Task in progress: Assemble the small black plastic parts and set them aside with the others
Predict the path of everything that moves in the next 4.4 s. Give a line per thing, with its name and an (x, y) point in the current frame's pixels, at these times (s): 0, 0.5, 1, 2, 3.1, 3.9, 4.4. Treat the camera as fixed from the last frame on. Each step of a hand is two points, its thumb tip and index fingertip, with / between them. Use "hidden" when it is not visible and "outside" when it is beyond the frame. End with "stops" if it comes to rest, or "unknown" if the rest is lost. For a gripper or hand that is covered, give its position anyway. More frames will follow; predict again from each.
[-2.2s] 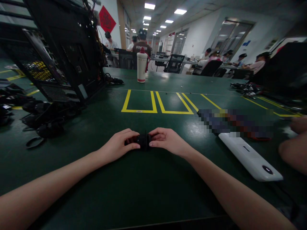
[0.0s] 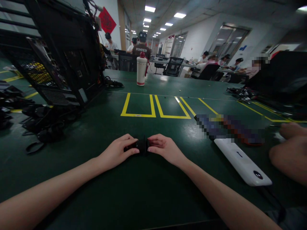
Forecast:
small black plastic part: (142, 146) (143, 145) (144, 147) (144, 147) (147, 150) (147, 152) (135, 163)
left hand: (137, 150)/(142, 144) (138, 149)/(142, 146) (139, 149)/(141, 146) (139, 151)/(141, 146) (150, 156)/(144, 136) (151, 153)/(146, 144) (134, 166)/(135, 147)
right hand: (150, 150)/(148, 139) (150, 152)/(148, 139) (149, 158)/(146, 139) (152, 153)/(148, 139) (152, 158)/(148, 142) (154, 159)/(146, 150) (142, 174)/(136, 162)

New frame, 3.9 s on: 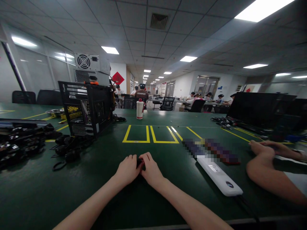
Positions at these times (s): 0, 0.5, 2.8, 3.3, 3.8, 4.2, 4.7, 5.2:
small black plastic part: (140, 164) (131, 169) hidden hidden (76, 179) (134, 170) (137, 164) (137, 164)
left hand: (142, 164)/(139, 159) (130, 172)/(131, 160) unknown
right hand: (144, 168)/(138, 160) (134, 177)/(131, 166) (139, 172)/(138, 166) (139, 172)/(138, 167) (137, 174)/(136, 170) (133, 181)/(133, 167) (142, 171)/(138, 163) (140, 171)/(141, 162)

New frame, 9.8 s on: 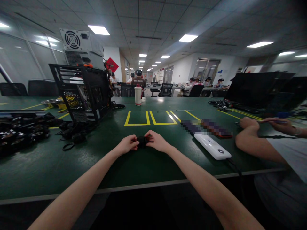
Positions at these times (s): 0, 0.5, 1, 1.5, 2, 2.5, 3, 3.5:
small black plastic part: (142, 141) (142, 142) (142, 141) (142, 141) (142, 141) (142, 141) (136, 142) (127, 145)
left hand: (140, 143)/(137, 143) (140, 144)/(138, 144) (140, 144)/(138, 143) (140, 144)/(139, 140) (140, 144)/(139, 140) (140, 144)/(139, 140) (142, 142)/(137, 142) (134, 146)/(131, 146)
right hand: (147, 146)/(146, 138) (147, 147)/(146, 137) (147, 146)/(145, 137) (147, 148)/(143, 136) (148, 146)/(144, 134) (147, 146)/(144, 134) (143, 147)/(139, 135) (136, 151)/(133, 138)

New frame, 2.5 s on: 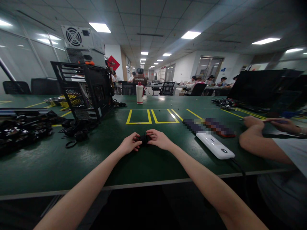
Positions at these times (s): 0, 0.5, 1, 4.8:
small black plastic part: (144, 139) (139, 140) (131, 143) (50, 143)
left hand: (142, 142)/(141, 139) (144, 140)/(139, 141) (136, 144)/(133, 144) unknown
right hand: (149, 144)/(146, 133) (145, 145)/(141, 133) (137, 149)/(134, 136) (140, 148)/(135, 146)

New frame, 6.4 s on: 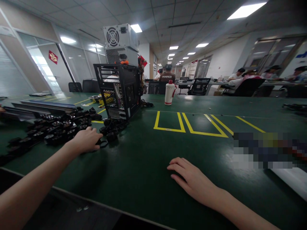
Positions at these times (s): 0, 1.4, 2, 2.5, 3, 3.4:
small black plastic part: (97, 141) (103, 144) (111, 148) (108, 147) (106, 147) (103, 148)
left hand: (99, 145)/(101, 139) (105, 147)/(106, 140) (110, 153)/(112, 148) (110, 152)/(112, 143) (106, 152)/(110, 140) (106, 150)/(109, 137)
right hand: (175, 177)/(168, 170) (179, 180)/(172, 171) (144, 173)/(141, 162) (103, 161)/(113, 148) (109, 156)/(114, 143) (101, 159)/(108, 145)

